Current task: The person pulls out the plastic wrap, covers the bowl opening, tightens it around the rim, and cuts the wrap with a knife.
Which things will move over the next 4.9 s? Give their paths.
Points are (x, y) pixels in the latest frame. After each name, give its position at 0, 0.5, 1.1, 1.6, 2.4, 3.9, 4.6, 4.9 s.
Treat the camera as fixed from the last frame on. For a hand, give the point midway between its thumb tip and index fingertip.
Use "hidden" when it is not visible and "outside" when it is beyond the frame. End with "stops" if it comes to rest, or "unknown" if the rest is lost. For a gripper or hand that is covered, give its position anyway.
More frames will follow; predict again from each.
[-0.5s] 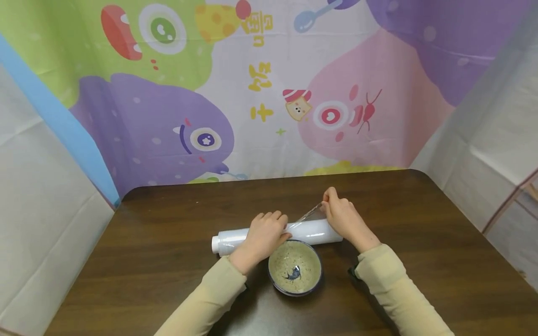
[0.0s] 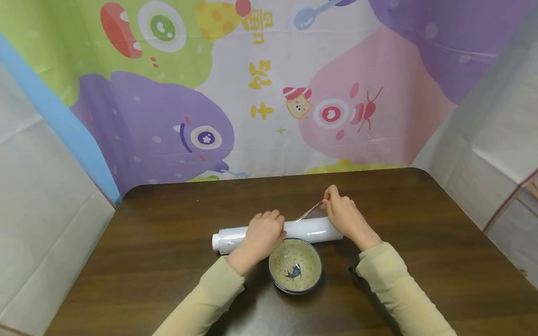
left hand: (279, 226) (273, 222) (269, 230) (264, 229) (259, 231) (241, 223) (240, 217) (239, 211)

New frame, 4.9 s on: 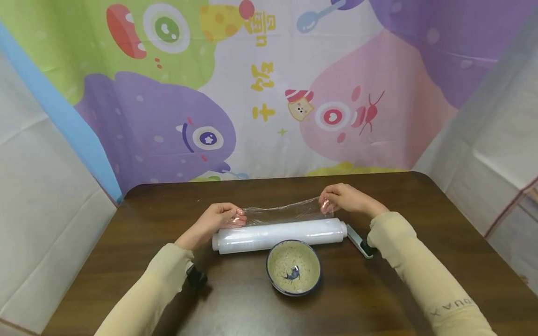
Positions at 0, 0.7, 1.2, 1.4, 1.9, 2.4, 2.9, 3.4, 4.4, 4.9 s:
left hand: (240, 211) (239, 191) (237, 181) (237, 178) (237, 173) (236, 177) (235, 174) (234, 207) (234, 277) (234, 282)
right hand: (317, 198) (316, 183) (318, 174) (318, 171) (321, 168) (325, 171) (326, 167) (338, 200) (344, 274) (347, 281)

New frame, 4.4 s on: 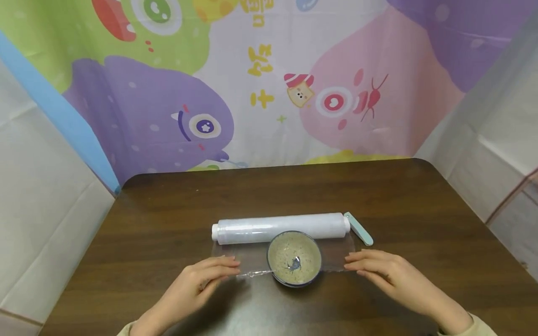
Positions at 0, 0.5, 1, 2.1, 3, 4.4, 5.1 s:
ceramic bowl with blue rim: (294, 259) (294, 259) (294, 259) (294, 259) (294, 259) (295, 268) (296, 270)
left hand: (233, 268) (233, 273) (233, 287) (257, 268) (251, 262) (271, 256) (275, 268)
right hand: (344, 264) (347, 271) (347, 286) (330, 259) (315, 259) (311, 252) (287, 211)

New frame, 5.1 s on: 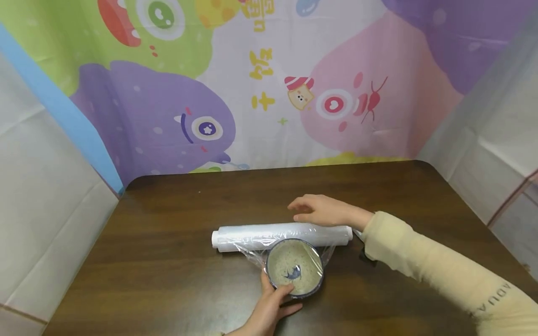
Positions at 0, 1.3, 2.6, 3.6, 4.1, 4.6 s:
roll of plastic wrap: (282, 236) (290, 234) (313, 251) stops
ceramic bowl with blue rim: (294, 268) (292, 267) (275, 250) (274, 249) (268, 249) (269, 249)
left hand: (275, 268) (273, 265) (256, 233) (258, 232) (252, 232) (252, 232)
right hand: (288, 211) (287, 226) (311, 236) (304, 229) stops

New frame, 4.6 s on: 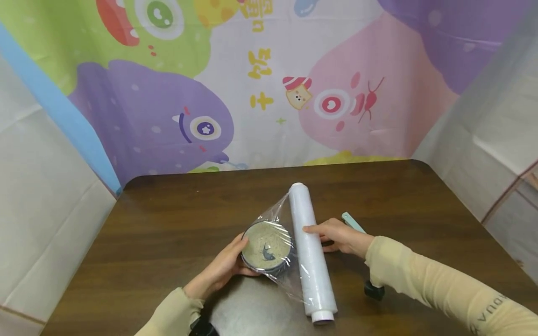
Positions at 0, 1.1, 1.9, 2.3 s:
mint green folding knife: (355, 224) (356, 228) (332, 205) (305, 194)
left hand: (250, 231) (243, 213) (263, 200) (280, 199)
right hand: (303, 229) (344, 217) (321, 198) (296, 188)

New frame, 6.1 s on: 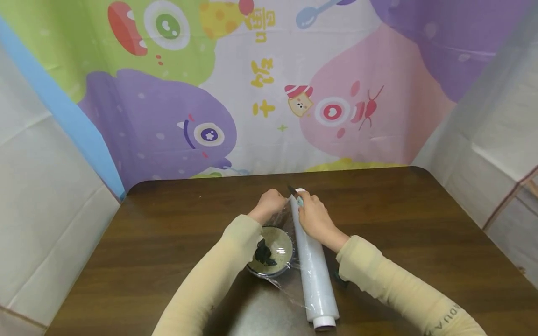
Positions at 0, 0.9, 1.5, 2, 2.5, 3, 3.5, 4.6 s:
mint green folding knife: (298, 199) (295, 210) (298, 208) (301, 213) (303, 223) (304, 229) (307, 236) (308, 254)
left hand: (280, 203) (285, 196) (292, 198) (291, 197) (291, 195) (290, 194) stops
right hand: (295, 198) (294, 208) (297, 208) (300, 211) (300, 220) (300, 226) (303, 230) (306, 252)

